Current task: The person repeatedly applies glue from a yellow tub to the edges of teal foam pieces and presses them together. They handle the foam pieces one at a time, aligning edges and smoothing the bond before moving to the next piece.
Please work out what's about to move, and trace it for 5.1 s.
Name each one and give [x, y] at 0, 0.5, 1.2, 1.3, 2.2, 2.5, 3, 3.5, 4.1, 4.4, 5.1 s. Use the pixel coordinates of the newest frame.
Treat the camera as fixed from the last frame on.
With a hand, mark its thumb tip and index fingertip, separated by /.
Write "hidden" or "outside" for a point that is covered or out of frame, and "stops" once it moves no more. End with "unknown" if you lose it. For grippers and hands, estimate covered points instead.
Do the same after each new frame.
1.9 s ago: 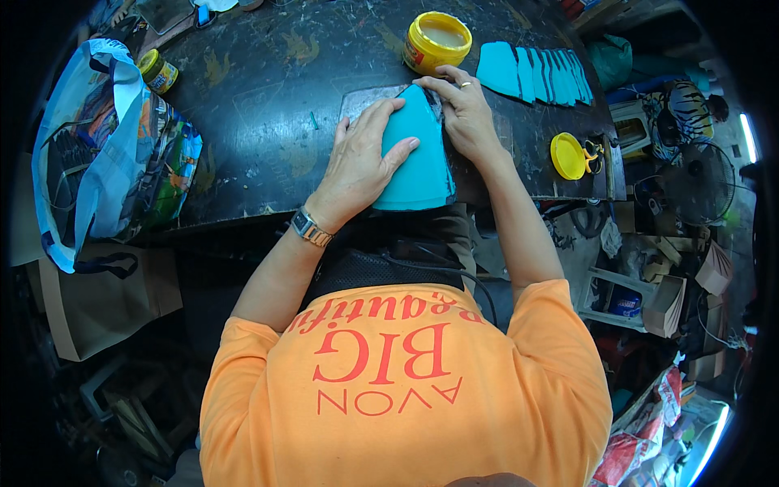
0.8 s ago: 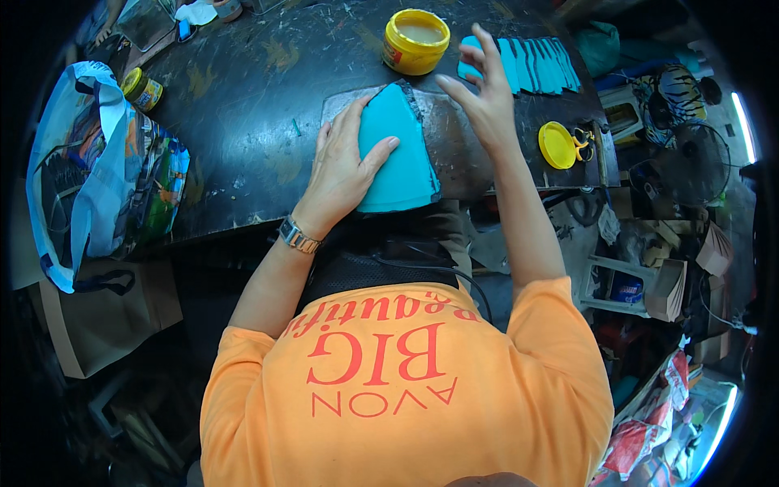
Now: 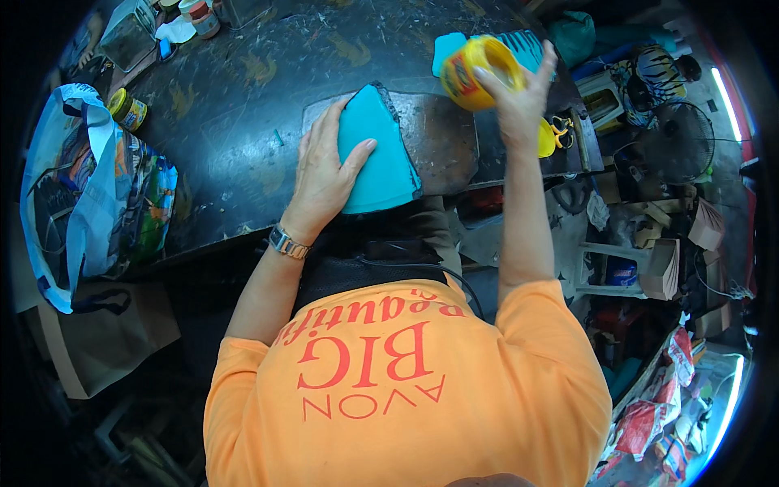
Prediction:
yellow glue tub: [478, 73] [508, 113] stops
teal foam piece: [379, 151] [375, 145] [412, 45] [418, 46] [442, 59] stops
teal foam piece: hidden hidden [373, 154] [373, 154] [373, 154] [373, 154] [407, 149] stops
stack of teal foam pieces: [381, 166] [381, 166] [381, 166] [381, 166] [381, 166] [381, 166] [409, 154] stops
left hand: [372, 142]/[346, 99] [361, 139]/[340, 120] [392, 19]/[389, 15] [402, 21]/[398, 16] [426, 33]/[419, 17] [352, 92]/[334, 63] [398, 154]/[379, 108] [408, 137]/[389, 90] [407, 136]/[399, 107] stops
right hand: [470, 75]/[538, 46] [496, 106]/[564, 90] [436, 148]/[475, 111] [436, 148]/[474, 112] [439, 148]/[471, 112] [443, 150]/[481, 112] [432, 160]/[460, 118] [539, 99]/[527, 96] [537, 148]/[537, 127] [479, 155]/[463, 132] [447, 130]/[423, 106]

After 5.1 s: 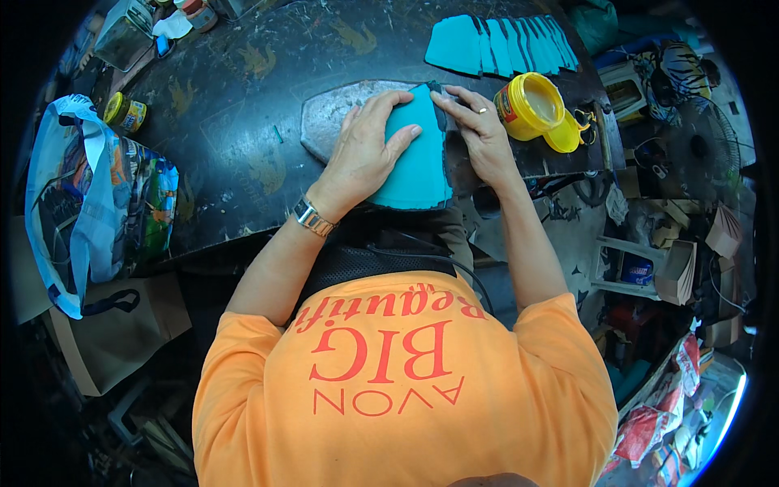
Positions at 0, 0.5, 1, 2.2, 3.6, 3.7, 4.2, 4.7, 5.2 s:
teal foam piece: [414, 150] [415, 150] [415, 151] [412, 147] [441, 45] stops
left hand: [415, 130]/[407, 97] [415, 131]/[407, 98] [417, 127]/[398, 88] [413, 130]/[387, 102] [428, 13]/[415, 5] [452, 4]/[440, 1] outside [438, 168]/[438, 126] [417, 151]/[420, 124]
right hand: [460, 123]/[433, 96] [468, 135]/[451, 107] [458, 114]/[427, 85] [444, 147]/[436, 111] [492, 146]/[519, 123] [491, 147]/[519, 122] [514, 143]/[536, 118] [543, 89]/[550, 87] [505, 148]/[486, 128]

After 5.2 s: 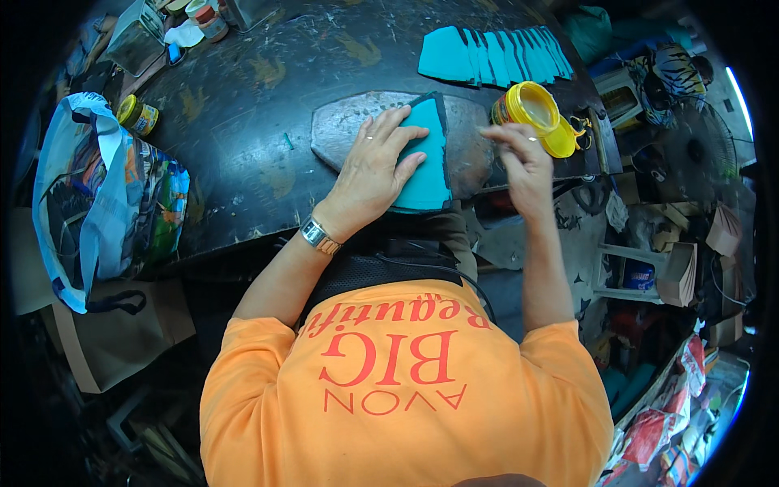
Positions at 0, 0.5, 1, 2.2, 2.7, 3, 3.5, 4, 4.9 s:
teal foam piece: [422, 156] [422, 157] [421, 156] [417, 152] [395, 43] [431, 49] stops
stack of teal foam pieces: [424, 159] [424, 161] [422, 162] [416, 161] [408, 157] [408, 157] [408, 157] [408, 157] [416, 155]
left hand: [420, 157]/[423, 132] [419, 157]/[420, 131] [421, 156]/[418, 132] [414, 144]/[388, 111] [374, 13]/[378, 16] [417, 27]/[409, 26] [415, 32]/[396, 23] [385, 157]/[380, 121] [413, 172]/[406, 134]
right hand: [504, 153]/[485, 135] [455, 117]/[428, 97] [476, 153]/[456, 135] [478, 128]/[503, 91] [481, 126]/[509, 97] [476, 127]/[505, 96] [473, 124]/[502, 93] [550, 112]/[536, 107] [481, 117]/[456, 109]

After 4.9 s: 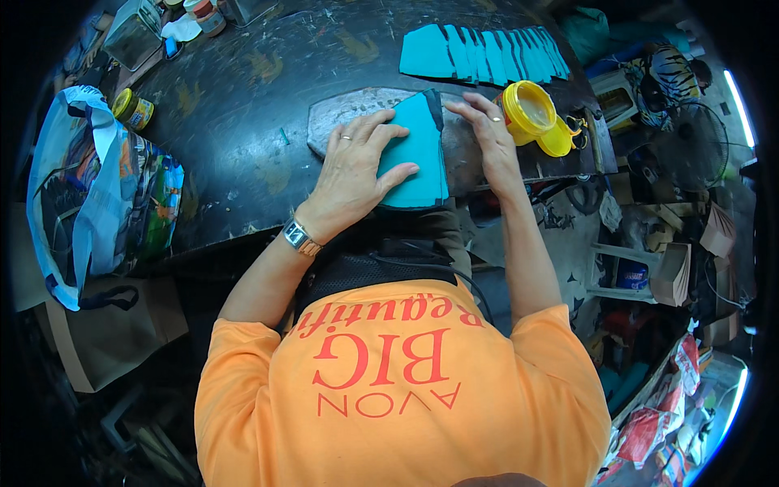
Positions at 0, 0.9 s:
right hand: [479, 115]/[453, 107] [459, 171]/[443, 142]

